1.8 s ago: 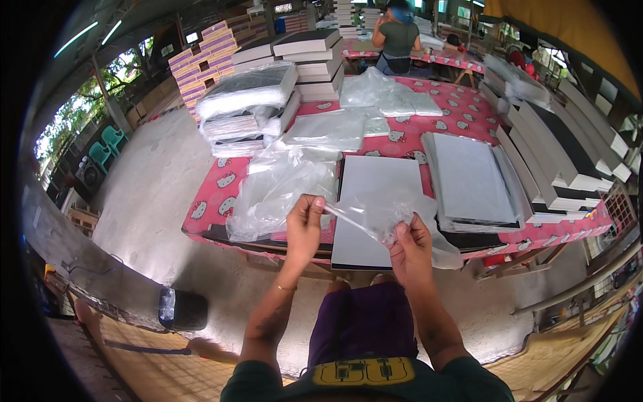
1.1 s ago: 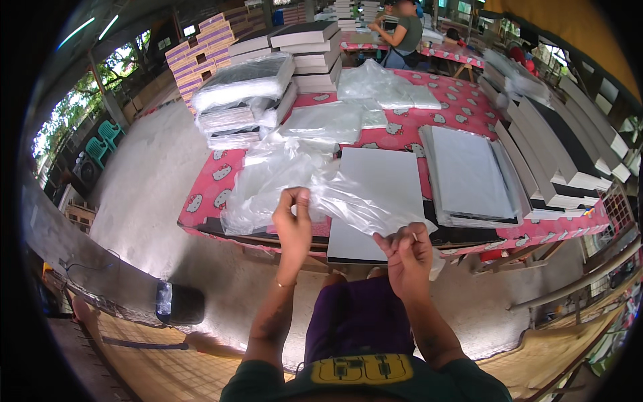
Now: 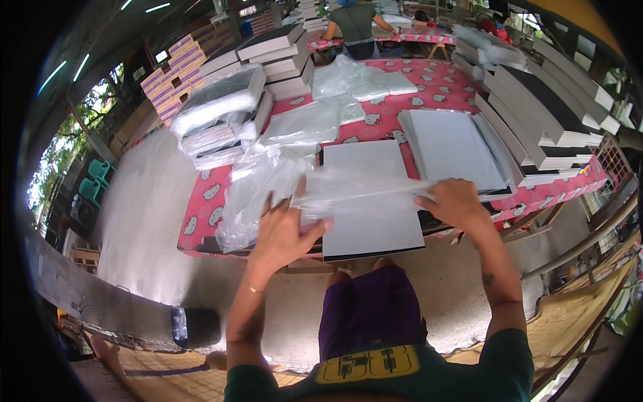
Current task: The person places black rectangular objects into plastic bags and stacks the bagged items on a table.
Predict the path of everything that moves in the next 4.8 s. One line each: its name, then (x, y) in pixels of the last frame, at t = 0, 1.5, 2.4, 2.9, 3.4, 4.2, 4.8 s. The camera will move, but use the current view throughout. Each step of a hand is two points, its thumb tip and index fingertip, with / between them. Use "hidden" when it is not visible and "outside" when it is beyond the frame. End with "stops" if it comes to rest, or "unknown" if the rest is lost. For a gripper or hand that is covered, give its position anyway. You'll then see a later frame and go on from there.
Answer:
black and white board: (369, 199) (372, 204) (359, 137) (379, 121) (446, 132) (458, 153) (458, 153)
clear plastic bag: (360, 196) (374, 271) (357, 137) (379, 123) (448, 134) (458, 155) (458, 155)
clear plastic bag: hidden hidden hidden hidden (267, 195) (262, 175) (338, 210)
left hand: (318, 223)/(310, 212) (324, 269)/(325, 256) (316, 204)/(320, 205) (339, 187)/(338, 188) (420, 219)/(423, 223) (279, 187)/(272, 194) (340, 209)/(332, 200)
right hand: (422, 202)/(438, 200) (423, 253)/(426, 241) (423, 188)/(417, 184) (425, 177)/(430, 186) (493, 171)/(496, 177) (376, 202)/(370, 189) (365, 207)/(356, 206)

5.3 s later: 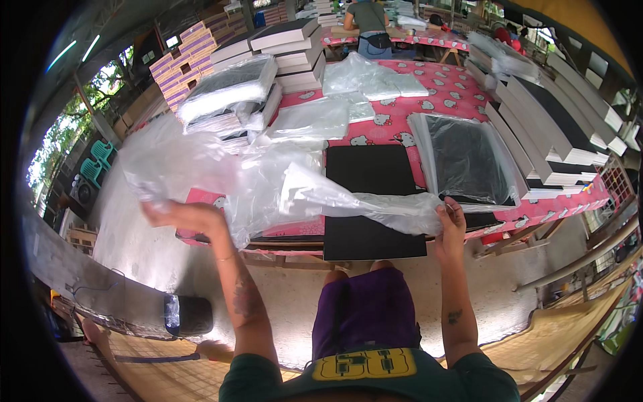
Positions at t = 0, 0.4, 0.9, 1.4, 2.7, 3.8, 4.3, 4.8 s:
black and white board: (373, 199) (373, 199) (373, 199) (373, 199) (373, 199) (367, 203) (370, 221) (343, 141)
clear plastic bag: (377, 206) (378, 202) (388, 206) (403, 196) (406, 246) (369, 269) (372, 226) (341, 143)
left hand: (164, 201)/(150, 197) (356, 205)/(361, 201) (277, 189)/(281, 191) (312, 192)/(311, 179) (347, 270)/(343, 267) (320, 271)/(317, 248) (227, 221)/(246, 204) (290, 222)/(295, 217)
right hand: (441, 208)/(445, 200) (379, 214)/(387, 189) (435, 203)/(429, 201) (381, 215)/(379, 218) (463, 200)/(444, 199) (417, 261)/(422, 245) (497, 202)/(473, 168) (407, 201)/(400, 200)

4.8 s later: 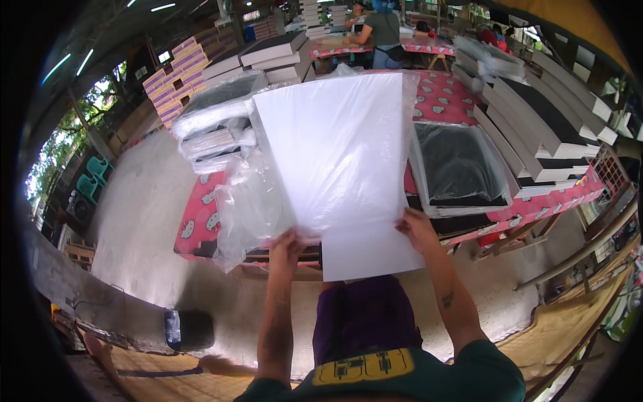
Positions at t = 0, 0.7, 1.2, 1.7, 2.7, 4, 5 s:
black and white board: (340, 151) (437, 127) (465, 161) (457, 161) (462, 164) stops
clear plastic bag: (338, 153) (437, 129) (465, 163) (458, 163) (462, 166) stops
clear plastic bag: hidden hidden (266, 202) (266, 202) (331, 231) (336, 266) (371, 282)
left hand: (290, 231)/(295, 226) (384, 171)/(389, 175) (436, 187)/(433, 182) (364, 209)/(365, 203) (326, 198)/(318, 208) (249, 230)/(264, 236) (312, 274)/(322, 265)
right hand: (404, 207)/(397, 207) (488, 162)/(484, 160) (503, 193)/(508, 192) (481, 198)/(494, 191) (359, 224)/(366, 215) (409, 251)/(406, 246) (440, 274)/(421, 272)

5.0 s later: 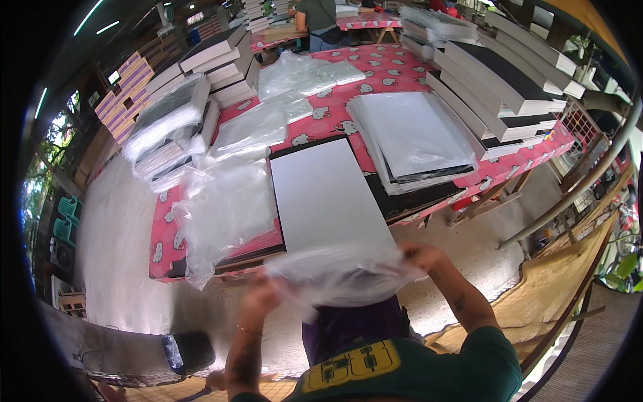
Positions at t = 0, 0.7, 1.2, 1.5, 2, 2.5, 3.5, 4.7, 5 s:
black and white board: (328, 203) (326, 214) (290, 153) (290, 145) (298, 150) (378, 135) (415, 137) stops
clear plastic bag: (340, 275) (343, 278) (291, 156) (286, 146) (298, 150) (380, 135) (415, 139) stops
clear plastic bag: hidden hidden hidden hidden hidden (216, 218) (254, 204) (311, 208) (323, 208)
left hand: (279, 277)/(288, 265) (290, 288)/(284, 270) (204, 203)/(210, 183) (241, 212)/(246, 205) (264, 231)/(272, 235) (343, 189)/(347, 190) (276, 212)/(278, 211) (319, 235)/(313, 233) (304, 228)/(302, 229)
right hand: (412, 253)/(392, 254) (400, 255)/(395, 239) (396, 143)/(382, 135) (363, 169)/(356, 168) (365, 201)/(368, 207) (459, 160)/(453, 155) (305, 220)/(292, 215) (331, 233)/(329, 238) (347, 225)/(349, 220)

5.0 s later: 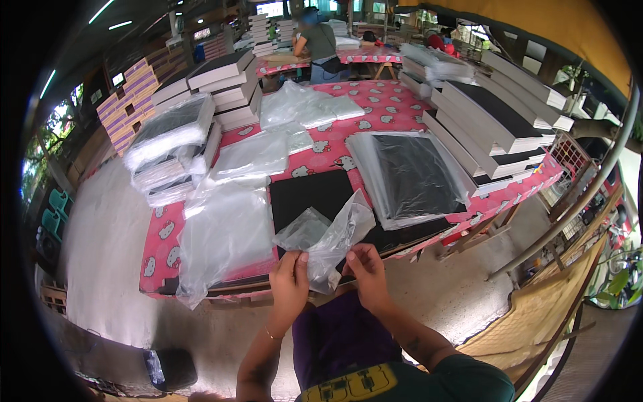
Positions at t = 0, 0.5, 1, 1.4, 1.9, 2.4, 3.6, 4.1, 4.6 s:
clear plastic bag: (327, 239) (326, 236) (330, 238) (337, 238) (344, 244) (340, 248) (346, 263) (327, 242) (365, 286)
left hand: (306, 258)/(304, 258) (328, 272)/(321, 265) (321, 268)/(319, 264) (325, 272)/(323, 267) (322, 269)/(319, 268) (315, 265)/(312, 264) (311, 280)/(324, 271) (281, 274)/(267, 251) (304, 305)/(304, 297)
right hand: (348, 256)/(349, 252) (343, 267)/(336, 263) (345, 267)/(341, 266) (341, 272)/(338, 269) (342, 273)/(343, 270) (342, 277)/(340, 264) (375, 254)/(375, 242) (397, 244)/(395, 236) (417, 232)/(398, 235)

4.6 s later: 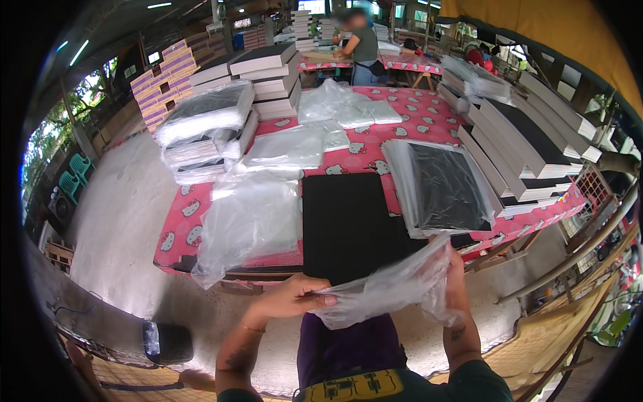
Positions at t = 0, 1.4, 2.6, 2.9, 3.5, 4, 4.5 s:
black and white board: (352, 226) (352, 230) (335, 165) (352, 160) (441, 178) (440, 186) (440, 186)
clear plastic bag: (392, 288) (355, 298) (332, 168) (351, 163) (441, 180) (440, 188) (440, 188)
clear plastic bag: (247, 223) (247, 223) (247, 223) (247, 223) (247, 223) (252, 219) (310, 237)
left hand: (328, 299)/(329, 291) (308, 297)/(300, 277) (286, 232)/(286, 231) (315, 200)/(311, 199) (308, 245)/(309, 239) (234, 215)/(235, 220) (279, 213)/(279, 230)
right hand: (446, 244)/(428, 244) (405, 285)/(407, 270) (389, 222)/(387, 220) (417, 206)/(412, 206) (477, 202)/(483, 204) (405, 233)/(402, 224) (367, 237)/(362, 235)

